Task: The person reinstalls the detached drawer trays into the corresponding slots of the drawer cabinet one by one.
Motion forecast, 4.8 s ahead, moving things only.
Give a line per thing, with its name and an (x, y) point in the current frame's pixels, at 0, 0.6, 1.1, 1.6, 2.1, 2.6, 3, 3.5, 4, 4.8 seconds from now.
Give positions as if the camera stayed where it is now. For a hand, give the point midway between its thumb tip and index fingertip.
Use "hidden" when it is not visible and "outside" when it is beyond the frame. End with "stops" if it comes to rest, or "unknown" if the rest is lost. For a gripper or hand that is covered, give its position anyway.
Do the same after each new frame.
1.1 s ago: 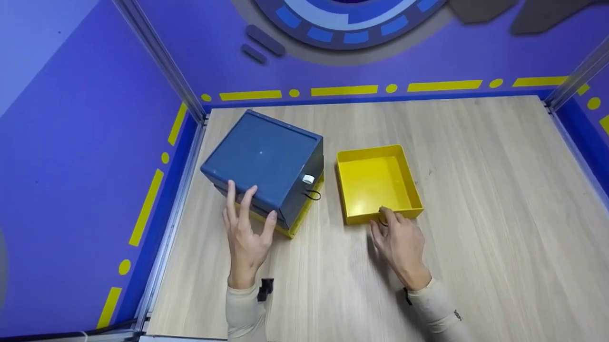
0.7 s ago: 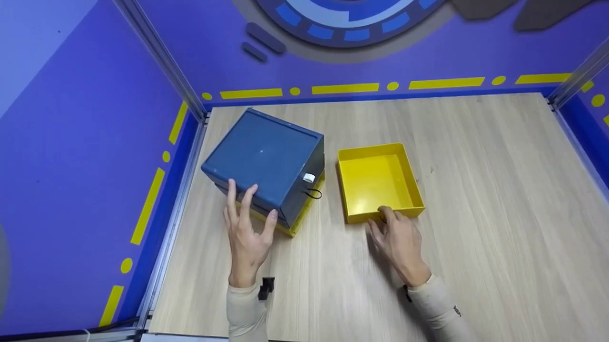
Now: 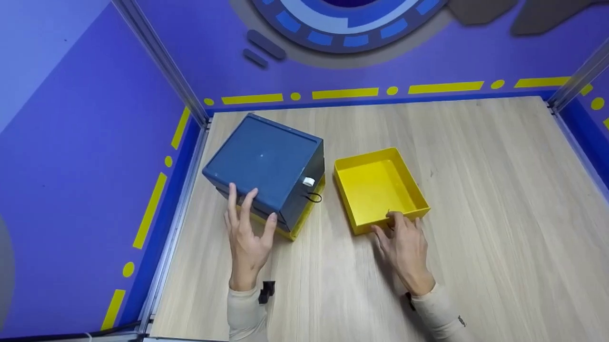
yellow drawer tray: (380, 190) (371, 200) (367, 209) (350, 222) (343, 222) (342, 223) (340, 225) (336, 225) (330, 220) (328, 219)
right hand: (383, 224) (382, 240) (380, 250) (372, 259) (365, 254) (365, 256) (363, 259) (359, 256) (353, 249) (356, 248)

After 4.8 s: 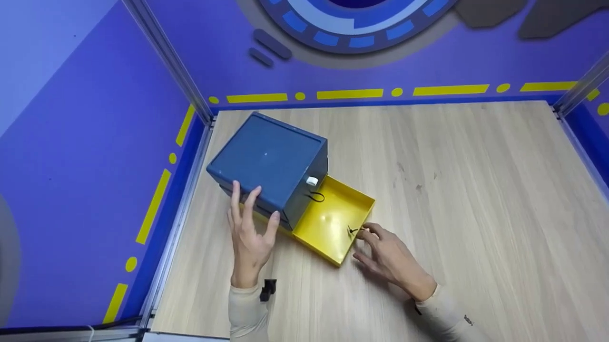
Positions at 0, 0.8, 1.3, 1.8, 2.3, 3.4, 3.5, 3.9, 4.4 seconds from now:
yellow drawer tray: (330, 219) (320, 212) (315, 210) (311, 210) (311, 210) (310, 208) (309, 209) (312, 209) (328, 208)
blue drawer cabinet: (271, 171) (271, 171) (271, 171) (271, 171) (271, 171) (271, 170) (271, 170) (278, 166) (307, 159)
right hand: (358, 248) (337, 233) (324, 227) (316, 224) (318, 224) (318, 150) (317, 151) (326, 154) (355, 166)

